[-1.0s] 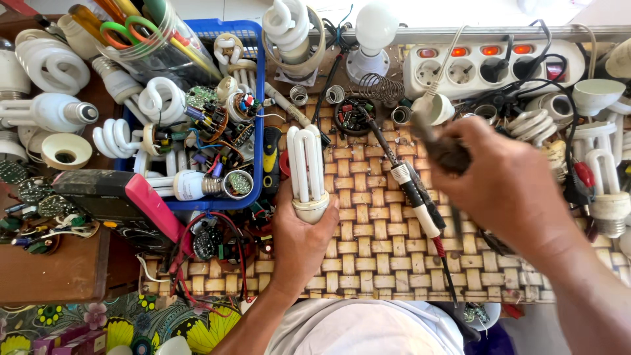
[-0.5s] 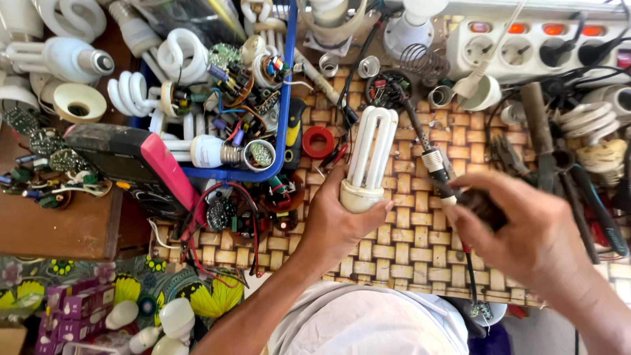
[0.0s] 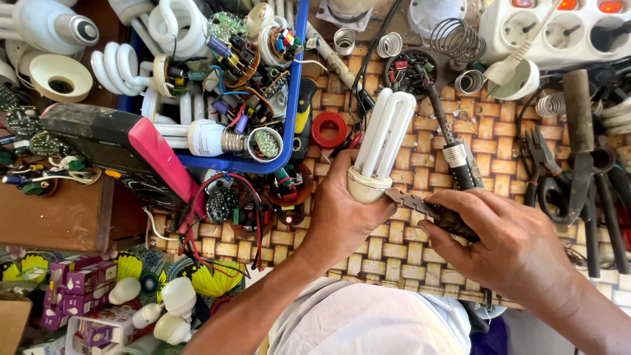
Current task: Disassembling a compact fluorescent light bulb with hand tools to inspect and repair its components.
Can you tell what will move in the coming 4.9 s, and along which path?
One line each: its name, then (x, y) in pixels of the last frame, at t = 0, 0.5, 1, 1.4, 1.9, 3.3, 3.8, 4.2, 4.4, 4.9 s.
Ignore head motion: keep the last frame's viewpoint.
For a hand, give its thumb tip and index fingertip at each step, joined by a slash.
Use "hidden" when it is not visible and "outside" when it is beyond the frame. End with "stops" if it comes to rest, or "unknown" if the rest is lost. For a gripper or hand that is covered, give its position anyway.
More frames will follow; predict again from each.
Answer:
white U-tube compact fluorescent bulb: (381, 150) (388, 152) (398, 154) (400, 155) (404, 155) (395, 150) (405, 160) (405, 163) (408, 163) (411, 161)
worn knife with dark handle: (436, 214) (428, 217) (432, 217) (437, 221) (442, 223) (430, 222) (437, 225) (438, 228) (441, 228) (444, 228)
left hand: (398, 195)/(376, 163) (394, 185)/(367, 156) (397, 192)/(366, 158) (400, 197)/(368, 157) (398, 200)/(371, 158) (395, 188)/(368, 154) (411, 194)/(374, 160) (409, 195)/(374, 162) (403, 198)/(374, 161) (399, 204)/(376, 163)
right hand: (423, 227)/(431, 196) (421, 233)/(427, 199) (425, 234)/(434, 205) (430, 237)/(437, 212) (429, 238)/(433, 211) (423, 231)/(430, 209) (433, 242)/(442, 222) (430, 240)/(449, 231) (433, 247)/(443, 228) (431, 246)/(441, 227)

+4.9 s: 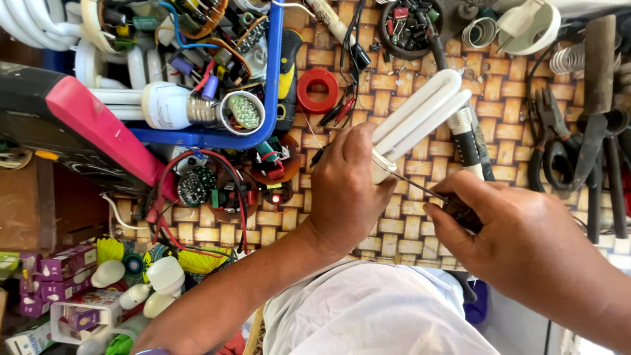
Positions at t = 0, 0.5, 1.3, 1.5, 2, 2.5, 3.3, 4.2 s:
white U-tube compact fluorescent bulb: (410, 128) (406, 122) (396, 107) (387, 95) (354, 52) (359, 49) (361, 55) (414, 129)
worn knife with dark handle: (446, 201) (439, 193) (440, 184) (438, 177) (410, 133) (412, 130) (453, 128) hidden
left hand: (395, 177)/(372, 132) (394, 170)/(373, 120) (385, 162)/(362, 109) (392, 145)/(352, 103) (369, 104)/(317, 54) (368, 100)/(317, 50) (364, 102)/(321, 57) (438, 189)/(392, 61)
right hand: (431, 221)/(441, 200) (435, 209)/(450, 207) (428, 203)/(439, 172) (421, 194)/(433, 166) (398, 150)/(416, 124) (399, 143)/(412, 125) (434, 151)/(449, 118) (433, 135)/(438, 79)

